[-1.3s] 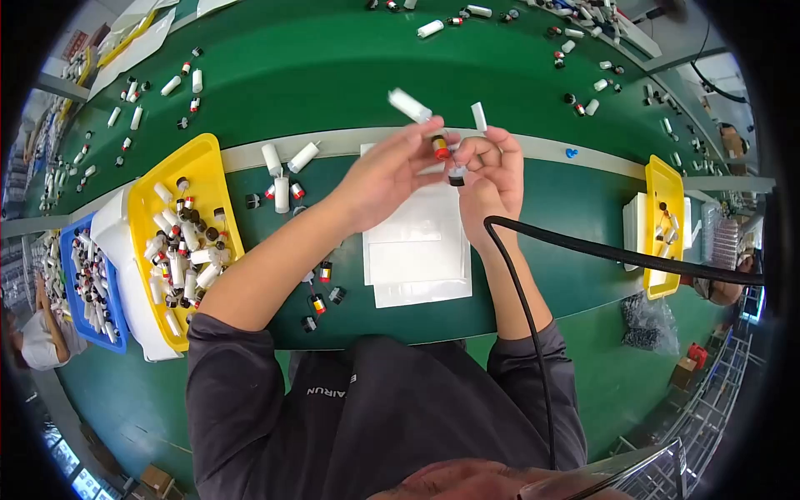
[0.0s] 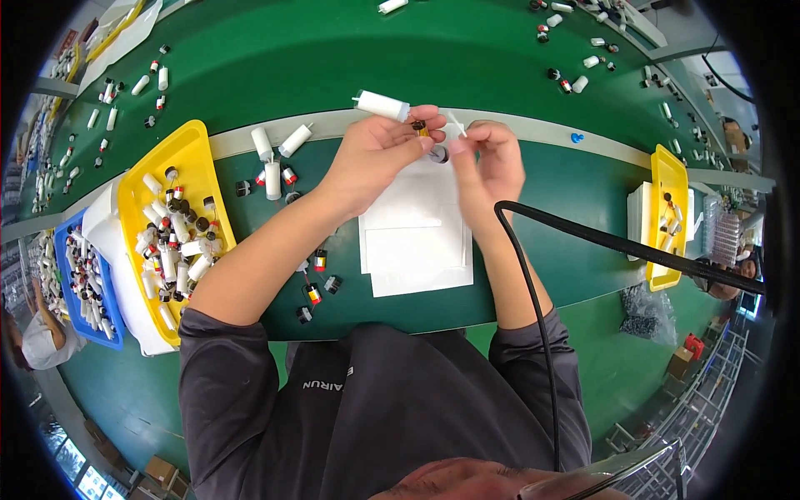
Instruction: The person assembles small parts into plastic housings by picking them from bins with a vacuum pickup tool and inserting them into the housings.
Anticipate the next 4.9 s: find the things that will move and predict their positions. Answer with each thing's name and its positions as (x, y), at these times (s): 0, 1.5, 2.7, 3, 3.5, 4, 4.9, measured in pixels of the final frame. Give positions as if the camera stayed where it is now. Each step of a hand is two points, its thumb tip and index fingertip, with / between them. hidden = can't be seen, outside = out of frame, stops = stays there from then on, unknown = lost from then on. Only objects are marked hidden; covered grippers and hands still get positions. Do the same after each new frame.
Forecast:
white cylinder with wired red and black parts: (408, 121) (321, 41) (280, 38) stops
white cylinder with wired red and black parts: (395, 5) (395, 5) (434, 145) (431, 118) (454, 117) (452, 106) (468, 116)
small white adhesive strip: hidden hidden (485, 199) (457, 103) (468, 111) (466, 115) (462, 138)
left hand: (426, 139)/(436, 113) (297, 53)/(293, 25) (421, 103)/(442, 118) (400, 83)/(430, 95) (452, 134)/(456, 109) (455, 129)/(453, 98) (466, 150)/(474, 106)
right hand: (451, 144)/(471, 131) (463, 220)/(458, 202) (499, 207)/(503, 196) (436, 153)/(462, 116) (460, 151)/(476, 120) (460, 142)/(477, 123) (471, 139)/(469, 142)

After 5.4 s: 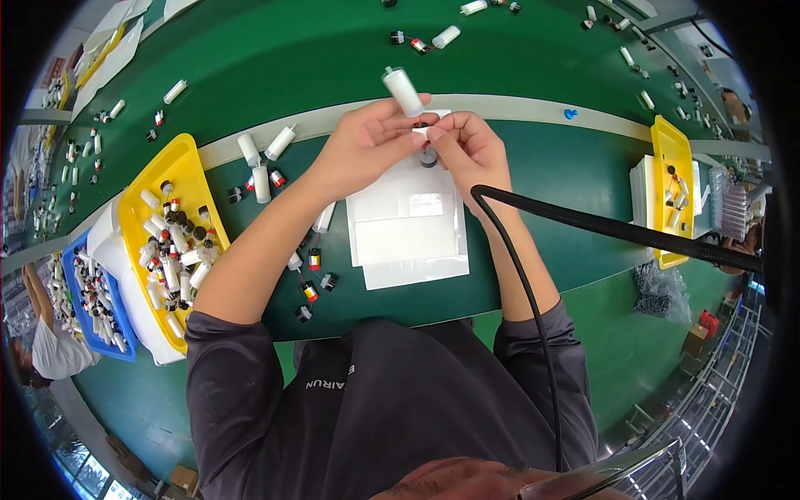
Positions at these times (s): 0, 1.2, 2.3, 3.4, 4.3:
white cylinder with wired red and black parts: (415, 119) (117, 115) stops
white cylinder with wired red and black parts: (426, 44) (407, 33) (409, 90) (392, 89) (413, 106)
small white adhesive strip: hidden hidden (435, 80) (434, 89) (430, 122)
left hand: (424, 141)/(430, 99) (413, 46)/(411, 18) (391, 72)/(423, 75) (425, 106)/(427, 86) (434, 133)/(441, 117)
right hand: (430, 132)/(430, 134) (471, 199)/(469, 184) (418, 124)/(444, 91) (430, 117)/(446, 94) (443, 122)/(444, 129)

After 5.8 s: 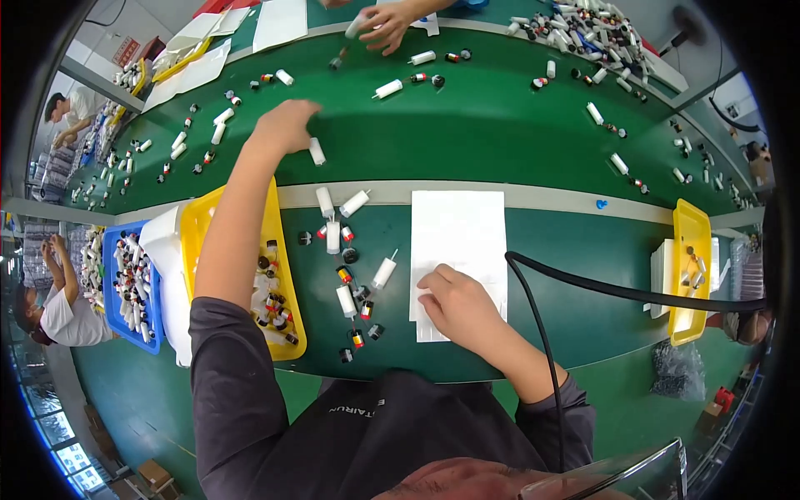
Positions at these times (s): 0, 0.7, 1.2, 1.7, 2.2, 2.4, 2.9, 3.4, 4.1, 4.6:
white cylinder with wired red and black parts: (312, 144) (414, 200) (413, 216) (411, 217) (448, 216) (444, 202) (443, 200) (445, 200) (458, 211) (469, 213)
small white adhesive strip: hidden hidden (417, 291) (456, 226) (468, 188) (474, 188) (463, 193) (453, 212) (453, 220) (457, 217)
left hand: (306, 129)/(315, 105) (405, 144)/(430, 172) (410, 167)/(431, 197) (406, 169)/(428, 196) (445, 212)/(468, 209) (445, 218)/(458, 202) (440, 206)/(451, 194) (443, 216)/(453, 196) (452, 231)/(463, 206) (451, 222)/(466, 200)
right hand: (427, 299)/(426, 288) (414, 302)/(410, 288) (423, 296)/(426, 293) (424, 259)/(440, 232) (459, 219)/(471, 193) (457, 218)/(474, 194) (451, 224)/(469, 201) (452, 229)/(461, 216) (460, 216)/(458, 214) (471, 210)/(469, 202)

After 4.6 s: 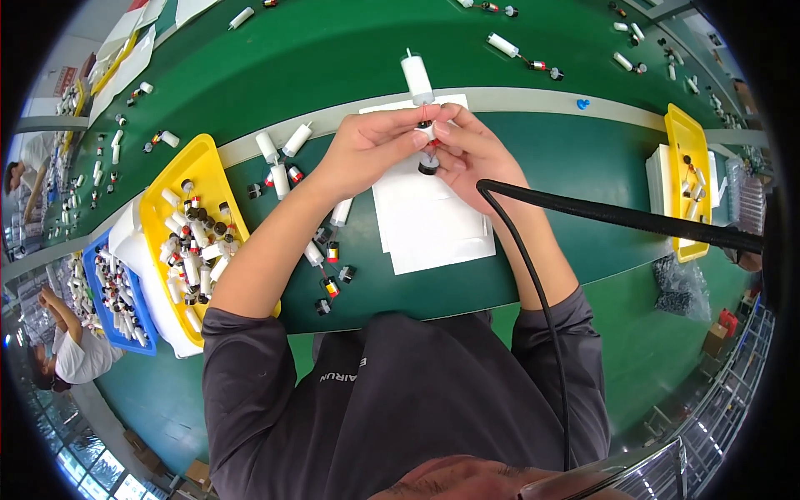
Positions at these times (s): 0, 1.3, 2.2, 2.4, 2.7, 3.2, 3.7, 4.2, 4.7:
white cylinder with wired red and black parts: (424, 117) hidden (156, 103) stops
white cylinder with wired red and black parts: hidden (327, 5) (370, 90) (388, 97) (396, 94) (400, 95) (389, 89) (386, 85) (385, 82)
small white adhesive strip: hidden hidden (471, 154) hidden hidden hidden hidden (479, 147) (443, 121)
left hand: (420, 137)/(435, 109) (314, 8)/(329, 18) (383, 88)/(416, 84) (396, 100)/(430, 84) (421, 120)/(440, 97) (421, 131)/(431, 104) (418, 118)/(430, 103) (420, 119)/(428, 97) (427, 128)/(436, 103)
right hand: (443, 120)/(440, 111) (423, 223)/(423, 212) (430, 157)/(440, 138) (420, 145)/(429, 123) (437, 138)/(442, 130) (437, 138)/(444, 135) (435, 142)/(443, 134) (450, 134)/(455, 122) (454, 117)/(455, 99)

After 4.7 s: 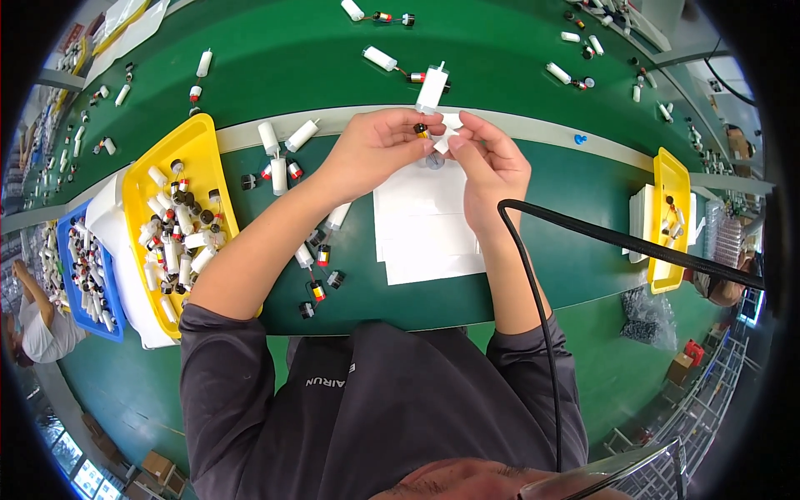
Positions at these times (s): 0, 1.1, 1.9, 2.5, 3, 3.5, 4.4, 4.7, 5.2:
white cylinder with wired red and black parts: (426, 117) (424, 112) (178, 82) stops
white cylinder with wired red and black parts: (400, 69) (400, 69) (337, 80) (395, 148) (406, 124) (419, 132) (409, 125) (416, 133) (425, 150)
small white adhesive strip: (445, 141) (419, 133) hidden hidden hidden hidden hidden hidden hidden
small white adhesive strip: hidden hidden hidden (402, 229) (442, 111) (461, 113) (452, 129) (449, 135) (435, 157)
left hand: (428, 146)/(440, 121) (422, 138)/(438, 120) (312, 80)/(314, 52) (380, 109)/(406, 124) (377, 96)/(419, 98) (429, 150)/(435, 115) (431, 142)/(435, 125) (435, 151)/(435, 132) (444, 168)/(445, 134)
right hand: (457, 139)/(460, 121) (433, 143)/(438, 128) (411, 238)/(404, 216) (421, 233)/(429, 224) (424, 159)/(447, 122) (449, 150)/(467, 124) (445, 155)/(449, 137) (455, 152)/(464, 141) (447, 155)/(443, 157)

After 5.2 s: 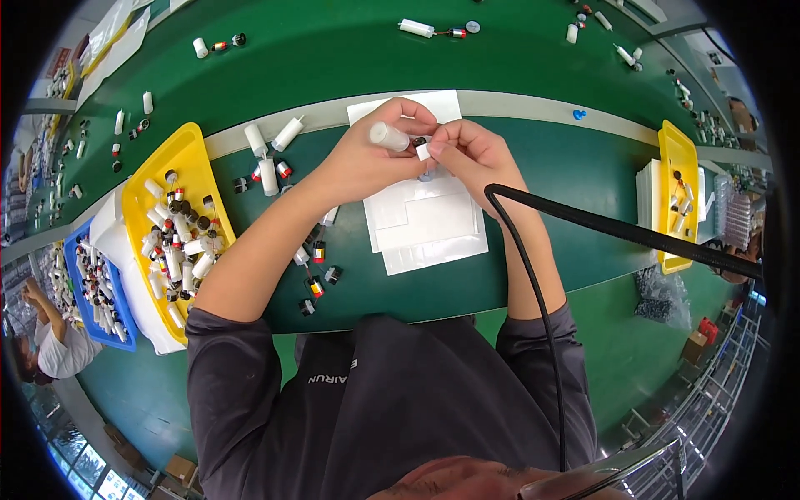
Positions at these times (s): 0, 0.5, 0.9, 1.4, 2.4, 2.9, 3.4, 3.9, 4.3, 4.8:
white cylinder with wired red and black parts: (410, 145) (417, 150) (420, 146) (434, 143) (432, 110) (433, 109) (435, 106) (439, 139) (426, 117) (450, 106)
small white adhesive strip: (422, 151) (425, 149) (427, 147) (444, 134) (440, 114) (442, 114) (442, 110) (458, 126) (442, 112) hidden
left hand: (432, 162)/(432, 125) (430, 162)/(441, 128) (418, 142)/(437, 114) (426, 142)/(437, 106) (431, 109)/(427, 82) (434, 112)/(427, 85) (436, 111)/(428, 83) (438, 132)/(446, 99) (437, 121)/(448, 97) (432, 96)/(442, 83)
right hand: (435, 148)/(431, 150) (434, 140)/(435, 141) (440, 147)/(444, 143) (440, 145)/(451, 129) (455, 135)/(457, 135) (459, 136)/(464, 140) (459, 133)/(464, 136) (457, 139)/(467, 122) (451, 124)/(454, 101) (453, 106)/(455, 83)

